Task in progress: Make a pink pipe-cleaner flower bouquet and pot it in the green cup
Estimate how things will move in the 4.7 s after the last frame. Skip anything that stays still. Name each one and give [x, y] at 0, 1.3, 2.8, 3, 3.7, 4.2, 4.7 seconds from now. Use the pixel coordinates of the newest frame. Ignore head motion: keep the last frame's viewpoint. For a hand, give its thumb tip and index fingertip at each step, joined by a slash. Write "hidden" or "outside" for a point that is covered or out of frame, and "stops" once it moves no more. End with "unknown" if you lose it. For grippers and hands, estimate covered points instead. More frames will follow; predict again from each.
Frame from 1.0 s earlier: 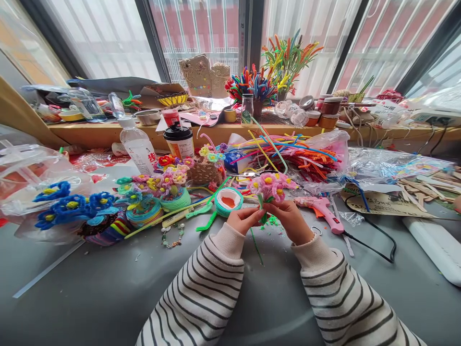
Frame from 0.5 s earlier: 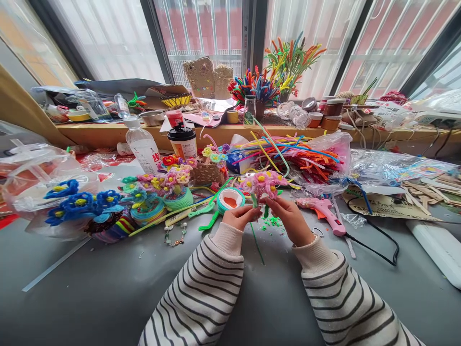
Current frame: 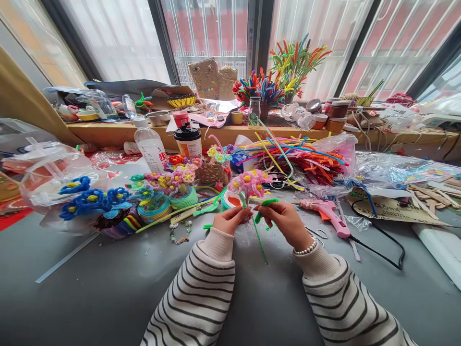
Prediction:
pink pipe-cleaner flower bouquet: [249, 185] [258, 188] [176, 173] [173, 173] [264, 174] [271, 179] [267, 177]
green pipe-cleaner leaf: [264, 208] [259, 205] [189, 194] [189, 194] [259, 195] stops
green pipe-cleaner leaf: [207, 209] [207, 209] [201, 205] [211, 199] [278, 202] [277, 201] [273, 193]
left hand: [250, 210]/[249, 209] [260, 216]/[257, 216] [194, 202]/[191, 199] [198, 203]/[196, 199] [262, 207]/[267, 208] [265, 209]/[272, 215] [265, 206]/[266, 207]
right hand: [261, 209]/[258, 214] [260, 210]/[260, 210] [202, 208]/[203, 212] [219, 207]/[219, 206] [282, 197]/[277, 199] [277, 202]/[275, 200] [271, 198]/[271, 194]

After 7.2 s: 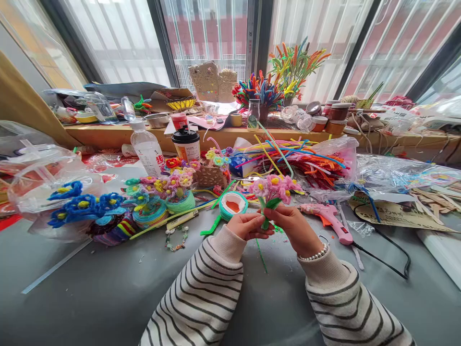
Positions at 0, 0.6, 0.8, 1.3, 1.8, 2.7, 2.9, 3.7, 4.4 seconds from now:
pink pipe-cleaner flower bouquet: [274, 190] [280, 187] stops
green pipe-cleaner leaf: [213, 228] [216, 223] [212, 200] [267, 210] [258, 208] [263, 199] [260, 195] [264, 195] [267, 200]
left hand: [269, 218]/[271, 223] [206, 231]/[208, 230] [208, 218]/[208, 209] [266, 209]/[263, 202] [256, 204]/[252, 201] [266, 209]/[263, 198] [263, 208]/[258, 198] [266, 205]/[258, 196] [265, 209]/[259, 191]
right hand: [264, 211]/[264, 220] [268, 207]/[265, 212] [271, 205]/[267, 209] [269, 208]/[274, 218] [271, 206]/[272, 216] [269, 208]/[264, 211] [268, 206]/[266, 210] [268, 206]/[270, 206] [268, 207]/[273, 197]

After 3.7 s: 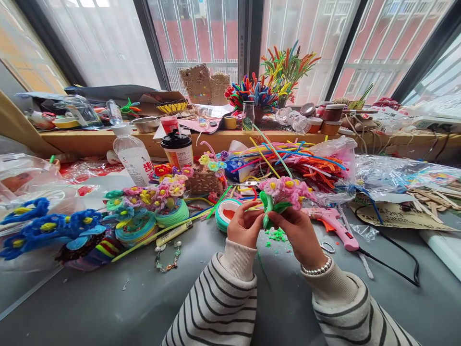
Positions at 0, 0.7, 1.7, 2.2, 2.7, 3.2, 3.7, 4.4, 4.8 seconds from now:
left hand: [268, 214]/[258, 204] [267, 218]/[259, 198] [273, 229]/[260, 212] [273, 224]/[277, 220] [274, 227]/[276, 231] [278, 237]/[281, 247] [280, 232]/[279, 241] [270, 223]/[272, 236] [273, 226]/[271, 239]
right hand: [270, 215]/[272, 215] [269, 216]/[274, 204] [269, 218]/[264, 214] [271, 216]/[267, 216] [272, 218]/[268, 227] [286, 227]/[268, 227] [272, 221]/[276, 240] [268, 222]/[267, 224] [269, 218]/[264, 225]

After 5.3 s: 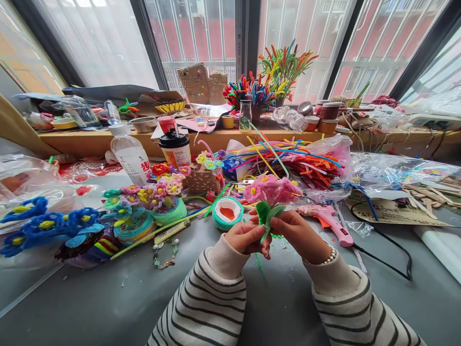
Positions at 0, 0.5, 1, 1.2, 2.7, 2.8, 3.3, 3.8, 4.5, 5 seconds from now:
pink pipe-cleaner flower bouquet: [270, 192] [269, 189] [265, 196] [265, 197] [263, 191] [262, 191] [262, 192] [261, 184] [267, 184] [268, 185]
left hand: [267, 227]/[267, 247] [264, 220]/[255, 210] [256, 214]/[254, 216] [257, 215]/[254, 213] [263, 220]/[268, 219] [263, 220]/[268, 220] [267, 225]/[271, 221] [259, 208]/[261, 204] [257, 206]/[256, 198] [257, 208]/[256, 199]
right hand: [268, 221]/[265, 238] [265, 213]/[258, 218] [262, 219]/[257, 223] [262, 221]/[254, 221] [274, 210]/[277, 201] [274, 210]/[274, 200] [276, 211]/[279, 208] [266, 209]/[266, 201] [261, 199]/[265, 196] [257, 202]/[257, 199]

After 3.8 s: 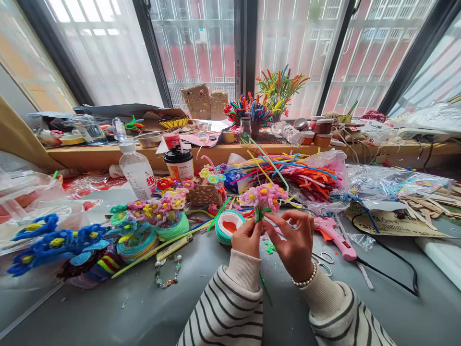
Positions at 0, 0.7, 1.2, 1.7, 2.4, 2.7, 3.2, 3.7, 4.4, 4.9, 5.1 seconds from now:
pink pipe-cleaner flower bouquet: [263, 198] [269, 198] [271, 199] [269, 199] [258, 195] [259, 196] [250, 194] [260, 194] [262, 196] stops
left hand: [262, 222]/[263, 218] [260, 220]/[259, 212] [260, 222]/[259, 213] [260, 223]/[261, 213] [256, 219]/[258, 214] [257, 221]/[258, 214] [264, 222]/[267, 221] [268, 230]/[275, 229] [268, 223]/[269, 223] [258, 222]/[256, 215] [262, 222]/[260, 216]
right hand: [269, 223]/[269, 215] [264, 213]/[268, 210] [260, 215]/[260, 213] [260, 218]/[256, 214] [269, 219]/[263, 214] [269, 215]/[269, 212] [280, 211]/[282, 201] [280, 215]/[280, 204] [278, 212]/[281, 197] [265, 220]/[270, 201] [263, 219]/[257, 218]

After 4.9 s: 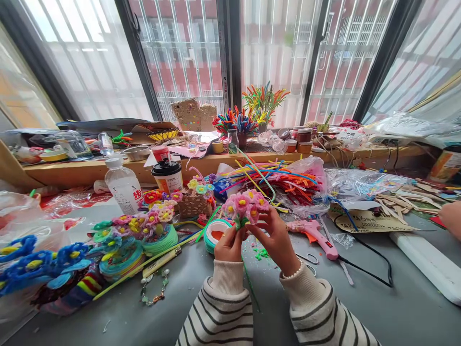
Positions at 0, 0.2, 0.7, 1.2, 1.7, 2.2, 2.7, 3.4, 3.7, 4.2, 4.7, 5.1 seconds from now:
pink pipe-cleaner flower bouquet: [245, 207] [247, 205] [258, 211] [259, 208] [258, 209] [255, 208] [255, 208] [257, 208] [254, 209] [257, 211] [261, 212] [263, 207]
left hand: [245, 229]/[244, 222] [249, 229]/[248, 223] [258, 235]/[259, 238] [255, 232]/[260, 237] [255, 235]/[258, 240] [254, 233]/[257, 242] [253, 233]/[256, 241] [254, 236]/[260, 245] [255, 241]/[265, 247] [250, 240]/[259, 251] [249, 244]/[258, 253] [250, 229]/[256, 238]
right hand: [250, 226]/[255, 208] [248, 225]/[244, 225] [251, 228]/[255, 235] [253, 227]/[252, 235] [252, 229]/[251, 237] [251, 228]/[250, 238] [249, 226]/[245, 236] [254, 229]/[253, 245] [256, 233]/[252, 243] [256, 236]/[249, 238] [258, 234]/[249, 241] [255, 227]/[250, 230]

